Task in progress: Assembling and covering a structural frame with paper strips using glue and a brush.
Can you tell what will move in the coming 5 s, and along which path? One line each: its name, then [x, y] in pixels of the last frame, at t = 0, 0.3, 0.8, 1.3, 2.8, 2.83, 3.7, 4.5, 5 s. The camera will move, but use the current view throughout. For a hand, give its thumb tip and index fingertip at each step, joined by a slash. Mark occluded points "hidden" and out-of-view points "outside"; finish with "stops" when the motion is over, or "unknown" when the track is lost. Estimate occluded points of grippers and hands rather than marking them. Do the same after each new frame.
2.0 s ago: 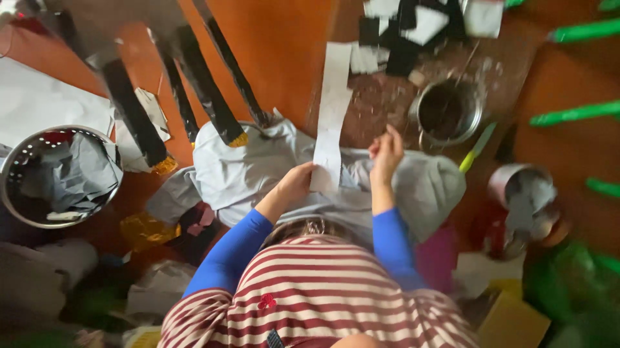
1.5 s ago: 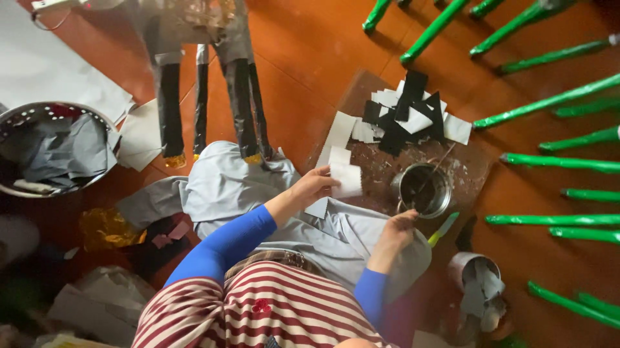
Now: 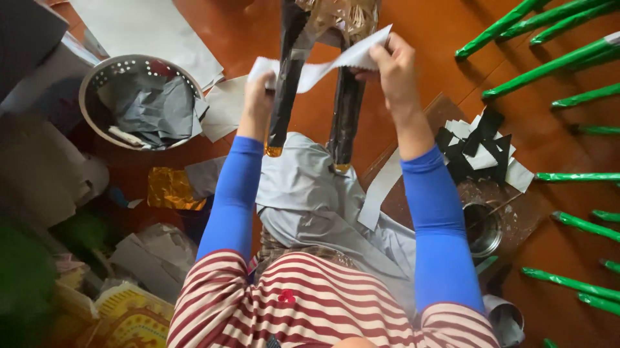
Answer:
bamboo horse frame with black legs: [322, 39] [322, 39] [322, 39] [322, 39] [334, 41] [334, 40] [324, 45] [330, 46] [328, 53]
black and white serrated paper strip: [322, 68] [334, 52] [343, 56] [350, 59] [299, 23] [299, 22] [293, 38] [299, 41] [297, 48]
left hand: [271, 71]/[271, 64] [265, 41]/[264, 37] [305, 40]/[301, 42] [331, 52]/[327, 41] [284, 29]/[292, 12] [284, 29]/[291, 12] [279, 10]/[284, 8] [285, 24]/[290, 12] [270, 6]/[283, 9]
right hand: [373, 45]/[366, 45] [403, 38]/[396, 40] [393, 47]/[385, 45] [387, 53]/[383, 60] [320, 52]/[328, 26] [321, 51]/[328, 27] [317, 48]/[316, 43] [318, 53]/[317, 48] [317, 52]/[318, 51]

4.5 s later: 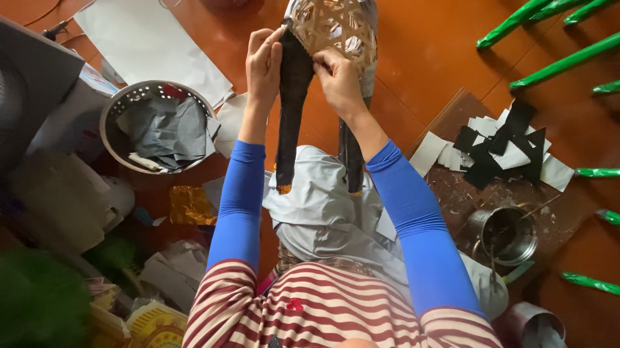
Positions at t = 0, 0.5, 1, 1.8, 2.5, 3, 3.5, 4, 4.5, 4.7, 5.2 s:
bamboo horse frame with black legs: [325, 56] [325, 62] [327, 95] [338, 120] [336, 72] [339, 78] [343, 80] [346, 74] [351, 70] [351, 72] [355, 75]
black and white serrated paper strip: [294, 54] [294, 61] [295, 81] hidden hidden hidden hidden hidden hidden hidden hidden
left hand: [277, 41]/[281, 28] [263, 24]/[276, 24] [263, 161]/[274, 150] [328, 119]/[353, 123] [354, 98]/[361, 102] [369, 109]/[350, 85] [375, 116]/[361, 95] [351, 90]/[353, 74] [359, 91]/[354, 71] [358, 88]/[350, 61] [350, 94]/[340, 75]
right hand: [314, 64]/[312, 60] [313, 63]/[314, 62] [380, 158]/[389, 140] [381, 197]/[376, 192] [340, 174]/[346, 157] [365, 144]/[362, 140] [366, 86]/[363, 91] [375, 84]/[366, 83] [377, 87]/[365, 88] [376, 88]/[362, 87] [391, 93]/[374, 86]

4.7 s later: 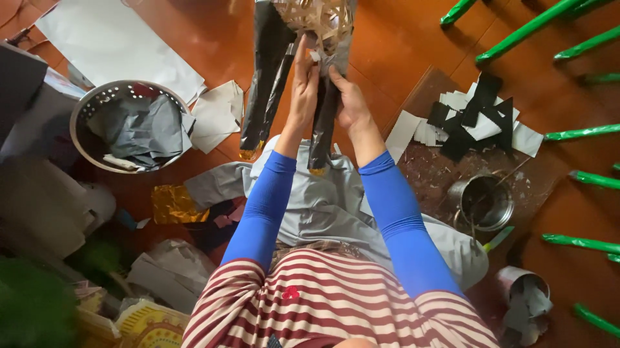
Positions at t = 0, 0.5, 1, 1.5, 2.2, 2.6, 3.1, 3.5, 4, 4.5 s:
black and white serrated paper strip: [399, 138] [399, 138] [399, 138] [410, 156] [402, 152] [398, 155] [386, 157] [389, 165] [386, 171] [396, 166]
thin glue brush stick: [473, 224] [473, 224] [473, 224] [478, 217] [437, 195] [411, 142] [384, 185] [384, 219] [375, 215] [420, 175]
left hand: [316, 68]/[302, 38] [306, 76]/[294, 55] [362, 175]/[362, 170] [372, 197]/[363, 175] [362, 190]/[358, 187] [362, 191]/[363, 191] [358, 193]/[364, 196] [362, 190]/[364, 192] [359, 188]/[366, 192] [362, 198]/[367, 200]
right hand: [335, 66]/[321, 67] [350, 71]/[333, 64] [399, 193]/[398, 190] [480, 231]/[483, 219] [425, 208]/[421, 203] [417, 164]/[414, 153] [391, 212]/[391, 199] [391, 244]/[390, 235] [382, 244]/[380, 235] [416, 211]/[417, 197]

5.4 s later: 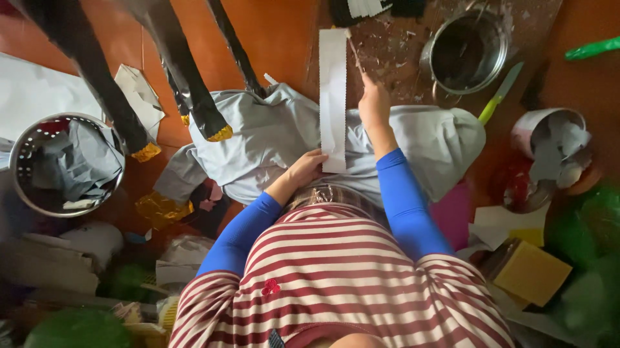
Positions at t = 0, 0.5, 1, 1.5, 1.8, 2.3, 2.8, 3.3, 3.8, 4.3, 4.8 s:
bamboo horse frame with black legs: [136, 43] [136, 43] [136, 43] [136, 43] [136, 43] [113, 11] [125, 1] [113, 18] [128, 30] [139, 12] [117, 8]
black and white serrated paper strip: [333, 101] [326, 95] [328, 87] [204, 67] [146, 24] [118, 35] [112, 25] [113, 27] [123, 44] [126, 10] outside
thin glue brush stick: [356, 56] [438, 72] [437, 178] stops
left hand: [327, 154]/[335, 154] [336, 137]/[342, 122] [332, 99]/[328, 65] [186, 79]/[179, 49] [119, 27]/outside [154, 26]/[184, 23] [167, 26]/[181, 11] [133, 41]/[146, 9] [132, 45]/[148, 19] [184, 17]/outside [194, 29]/outside
right hand: [367, 87]/[363, 71] [420, 83]/[415, 81] [382, 91]/[354, 84] [237, 71]/[219, 46] [160, 10]/outside [131, 55]/[143, 51] [108, 24]/[123, 13] [161, 61]/[110, 45] [146, 58]/[153, 34] [187, 19]/outside outside

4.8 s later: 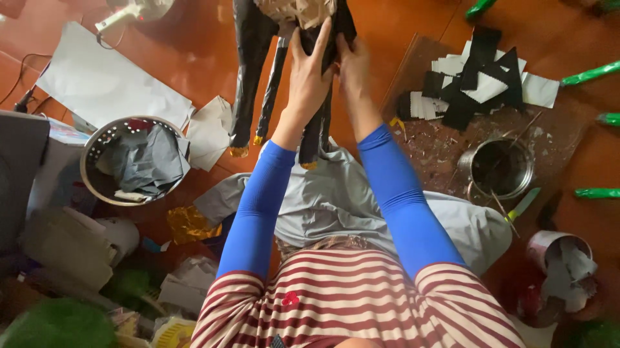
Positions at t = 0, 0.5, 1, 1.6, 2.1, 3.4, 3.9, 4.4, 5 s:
bamboo horse frame with black legs: [286, 43] [292, 39] [288, 41] [291, 49] [293, 47] [259, 73] [248, 58] [254, 91] [246, 61]
black and white serrated paper strip: [325, 39] [331, 37] [320, 41] [323, 46] [314, 46] [291, 65] [291, 65] [291, 65] [296, 56]
thin glue brush stick: [503, 211] [503, 211] [503, 211] [503, 211] [503, 211] [503, 211] [503, 202] [411, 161] [316, 117]
left hand: [331, 69]/[326, 20] [334, 61]/[335, 25] [301, 42]/[301, 29] [305, 36]/[286, 15] [339, 124]/[299, 89] [240, 169]/[262, 167] [255, 140]/[272, 135] [284, 152]/[288, 139] [308, 57]/[305, 35]
right hand: [341, 34]/[336, 37] [346, 29]/[353, 23] [332, 25]/[343, 3] [311, 38]/[337, 3] [312, 32]/[337, 6] [409, 168]/[416, 159] [478, 230]/[481, 215] [407, 174]/[401, 164] [319, 123]/[315, 111]

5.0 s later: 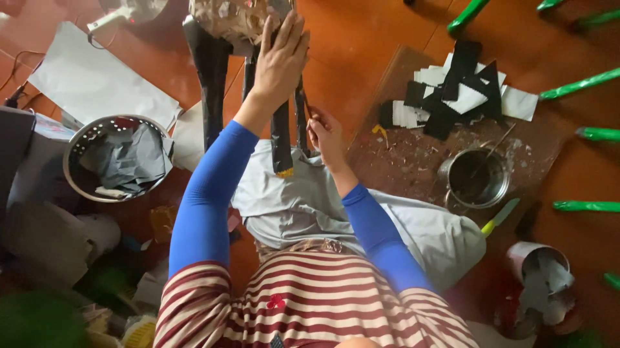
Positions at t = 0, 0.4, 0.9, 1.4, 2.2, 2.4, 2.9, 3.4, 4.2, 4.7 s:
bamboo horse frame with black legs: [242, 53] [242, 52] [238, 46] [237, 51] [230, 58] [235, 52] [243, 48] [233, 51] [243, 52] [244, 76]
black and white serrated paper strip: [292, 50] [295, 44] [300, 37] [271, 55] [260, 47] [282, 39] [279, 55] [264, 53] [270, 41] hidden
thin glue brush stick: [307, 104] [311, 89] [435, 150] [475, 184] [475, 184] [475, 184] [475, 184] [475, 184] [475, 184] hidden
left hand: [303, 52]/[301, 30] [302, 50]/[304, 29] [308, 57]/[307, 16] [261, 97]/[238, 72] [282, 136]/[280, 121] [278, 135]/[276, 119] [276, 139]/[278, 123] [272, 136]/[275, 122] [225, 144]/[219, 116] [201, 146]/[203, 119]
right hand: [312, 118]/[308, 107] [316, 114]/[312, 102] [421, 175]/[424, 164] [418, 172]/[417, 163] [246, 39]/[258, 42] [298, 32]/[302, 42] [296, 39]/[289, 41] [276, 34]/[280, 17] [270, 141]/[277, 109] [289, 145]/[304, 114]

